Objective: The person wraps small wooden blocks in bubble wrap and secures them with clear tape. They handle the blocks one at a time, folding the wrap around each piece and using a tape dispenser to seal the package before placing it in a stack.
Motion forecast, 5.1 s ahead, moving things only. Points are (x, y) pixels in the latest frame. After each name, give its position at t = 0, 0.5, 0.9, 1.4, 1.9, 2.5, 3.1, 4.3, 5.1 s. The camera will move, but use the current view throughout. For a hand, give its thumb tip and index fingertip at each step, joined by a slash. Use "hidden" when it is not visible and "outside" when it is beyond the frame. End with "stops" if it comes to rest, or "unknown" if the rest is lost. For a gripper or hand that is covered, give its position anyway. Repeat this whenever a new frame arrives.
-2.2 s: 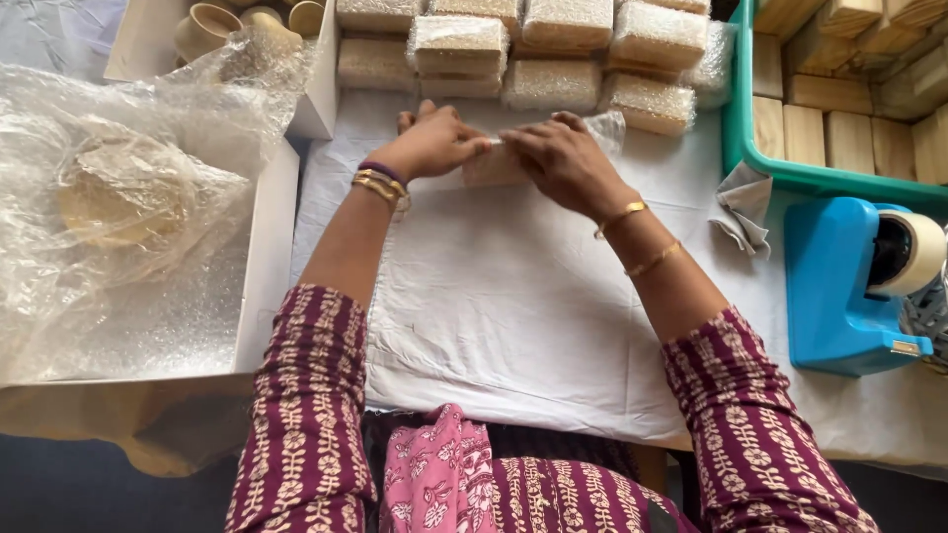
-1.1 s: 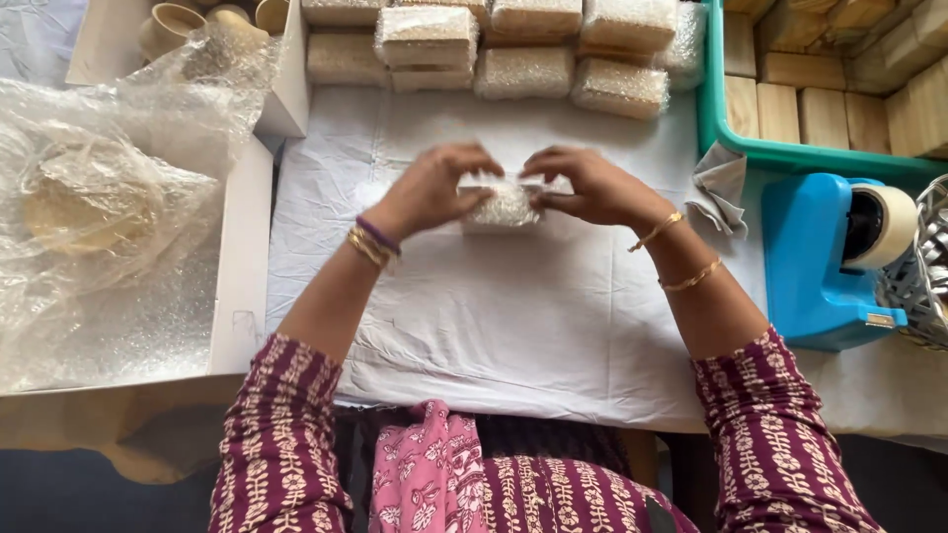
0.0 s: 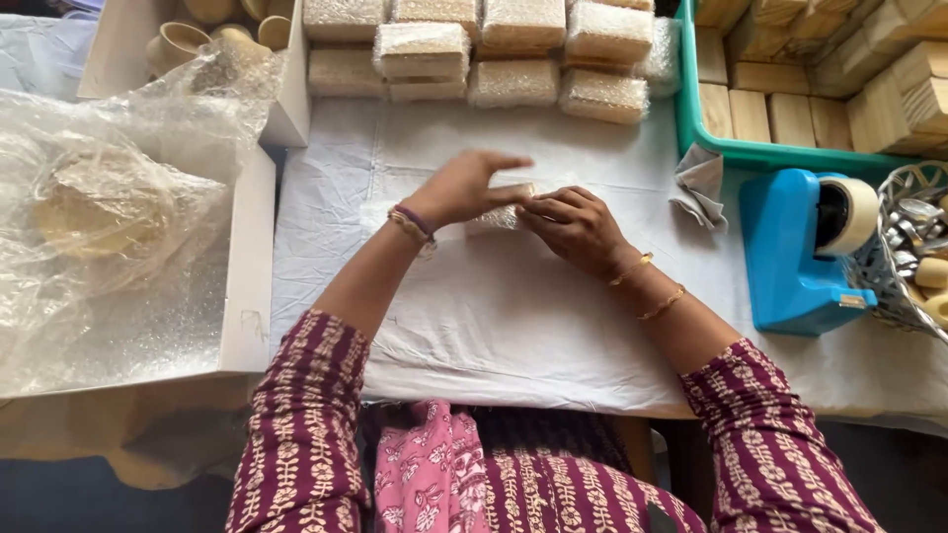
wooden block in bubble wrap: (498, 206) (508, 194) (514, 196) (511, 191) (512, 188) (508, 190) (514, 188) (505, 198) (508, 195)
strip of clear tape: hidden hidden (857, 260) (864, 307) (716, 319) (528, 200) hidden hidden hidden
strip of clear tape: hidden hidden hidden hidden hidden hidden hidden (878, 303) (567, 256)
left hand: (530, 197)/(531, 163) (531, 217)/(543, 188) (534, 216)/(538, 188) (533, 210)/(542, 192) (533, 214)/(546, 180) (530, 218)/(545, 183) (531, 220)/(547, 182) (486, 228)/(486, 225) (489, 225)/(480, 201)
right hand: (533, 223)/(519, 212) (675, 236)/(680, 231) (869, 266)/(875, 280) (879, 309)/(880, 309) (724, 306)/(727, 302) (535, 201)/(536, 210) (538, 209)/(579, 212) (884, 327)/(879, 331) (574, 248)/(594, 230)

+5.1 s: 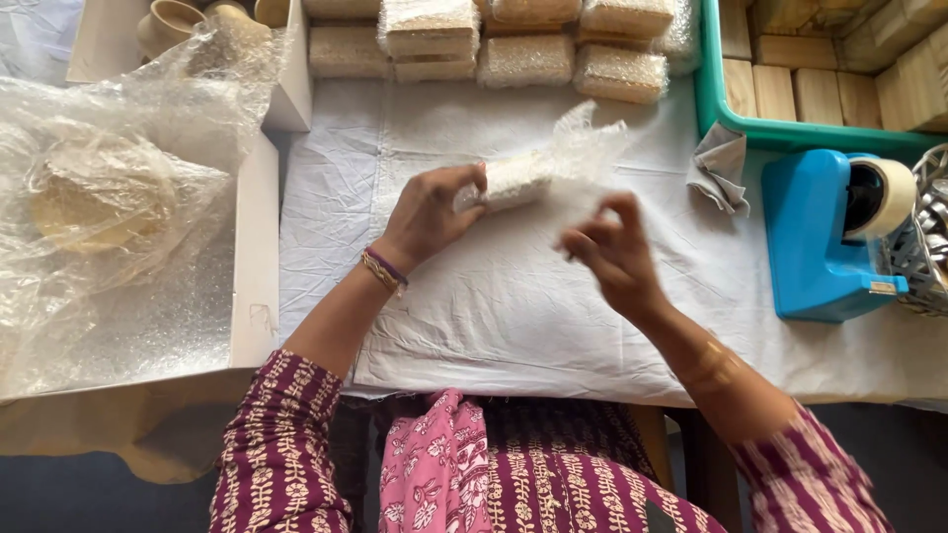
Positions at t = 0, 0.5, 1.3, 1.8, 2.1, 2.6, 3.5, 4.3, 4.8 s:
wooden block in bubble wrap: (507, 182) (499, 173) (504, 175) (494, 173) (503, 174) (524, 173) (526, 172) (527, 198) (535, 200)
strip of clear tape: (567, 244) (497, 184) hidden hidden hidden hidden hidden hidden hidden
left hand: (487, 213)/(478, 189) (488, 195)/(476, 185) (485, 209)/(480, 162) (372, 154)/(338, 105) (417, 167)/(376, 121) (555, 208)/(567, 127) (548, 205)/(554, 120) (528, 141)/(529, 136) (543, 135)/(524, 96)
right hand: (574, 236)/(596, 217) (497, 181)/(530, 174) (495, 202)/(520, 191) (495, 194)/(509, 134) (554, 206)/(532, 137) (633, 174)/(635, 174) (612, 203)/(607, 207) (554, 144)/(550, 142) (550, 143)/(566, 102)

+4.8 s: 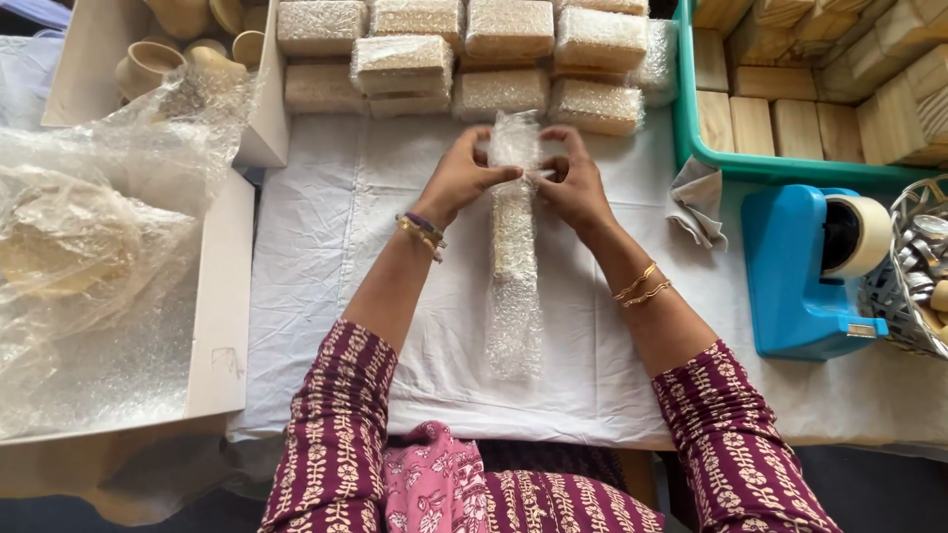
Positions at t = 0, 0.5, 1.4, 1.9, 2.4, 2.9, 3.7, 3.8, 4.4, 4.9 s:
wooden block in bubble wrap: (512, 234) (514, 238) (510, 230) (504, 230) (497, 224) stops
left hand: (518, 171)/(498, 130) (484, 162)/(492, 135) (500, 139)/(498, 147) (491, 130)/(479, 119) (464, 139)/(475, 122) (473, 120)/(458, 127) (477, 126)/(477, 125) (480, 126)/(482, 122) (484, 114)/(484, 87) (485, 164)/(476, 138)
right hand: (525, 178)/(541, 136) (518, 163)/(537, 99) (514, 145)/(541, 111) (480, 173)/(521, 134) (504, 158)/(510, 153) (484, 163)/(483, 172) (483, 138)/(469, 130) (483, 131)/(477, 132) (481, 167)/(477, 157) (480, 176)/(487, 169)

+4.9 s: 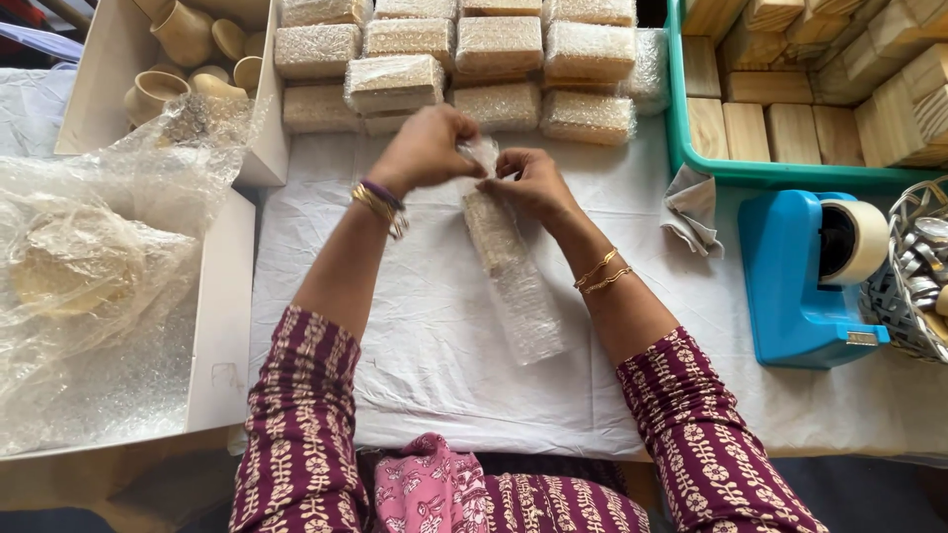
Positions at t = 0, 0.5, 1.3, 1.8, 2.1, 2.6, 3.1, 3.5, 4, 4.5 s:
wooden block in bubble wrap: (492, 230) (492, 234) (496, 232) (495, 226) (497, 216) (501, 220) (483, 226) (471, 237) (469, 240) (486, 249)
left hand: (483, 174)/(474, 149) (492, 179)/(482, 161) (492, 234)/(499, 229) (492, 259)/(495, 251) (455, 212)/(481, 191) (500, 219)/(516, 208) (494, 219)/(503, 196) (469, 224)/(449, 215) (468, 211)/(466, 211) (478, 226)/(459, 230)
right hand: (480, 185)/(486, 178) (480, 217)/(510, 145) (502, 218)/(503, 181) (508, 220)/(487, 208) (508, 233)/(485, 199) (526, 225)/(515, 225) (522, 369)/(477, 366) (499, 263)/(499, 241) (491, 217)/(497, 221) (492, 221)/(497, 215)

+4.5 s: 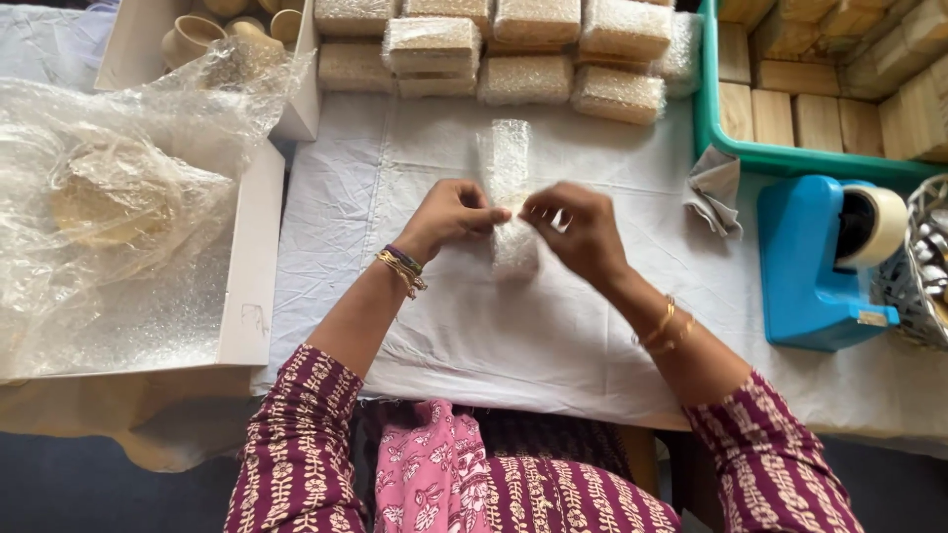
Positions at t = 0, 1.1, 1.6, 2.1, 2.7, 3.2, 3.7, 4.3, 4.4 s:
left hand: (506, 213)/(486, 215) (495, 167)/(490, 169) (510, 139)/(511, 157) (481, 130)/(477, 92) (486, 159)/(488, 127) (491, 169)/(522, 138) (502, 176)/(522, 166) (527, 283)/(520, 224) (526, 290)/(523, 221)
right hand: (524, 208)/(530, 202) (494, 247)/(517, 198) (497, 249)/(511, 198) (495, 251)/(508, 202) (497, 248)/(509, 198) (500, 250)/(511, 200) (501, 246)/(541, 153) (520, 229)/(530, 193) (520, 229)/(530, 213)

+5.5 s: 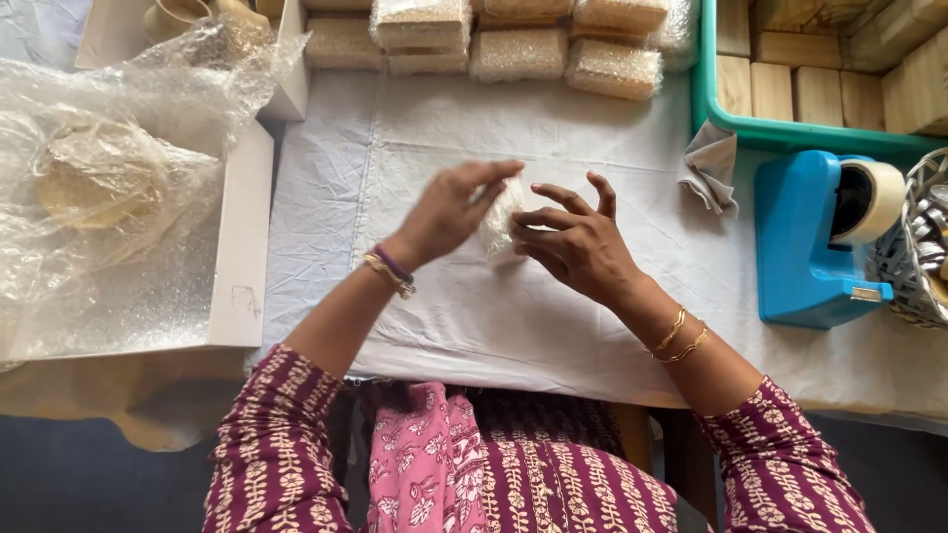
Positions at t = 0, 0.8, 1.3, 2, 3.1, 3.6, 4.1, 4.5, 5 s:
strip of clear tape: hidden (862, 246) (878, 251) (850, 315) (520, 215) (519, 221) (530, 224) hidden hidden
left hand: (505, 189)/(520, 165) (515, 232)/(533, 216) (521, 252)/(533, 213) (521, 251)/(535, 204) (526, 260)/(507, 162) (526, 255)/(530, 195) (527, 258)/(535, 196) (525, 257)/(533, 197) (528, 243)/(514, 175)
right hand: (520, 251)/(513, 233) (862, 276)/(868, 269) (892, 262)/(893, 268) (853, 327)/(851, 335) (526, 213)/(531, 231) (524, 222)/(538, 234) (539, 224)/(544, 250) (538, 262)/(564, 266) (521, 259)/(535, 191)

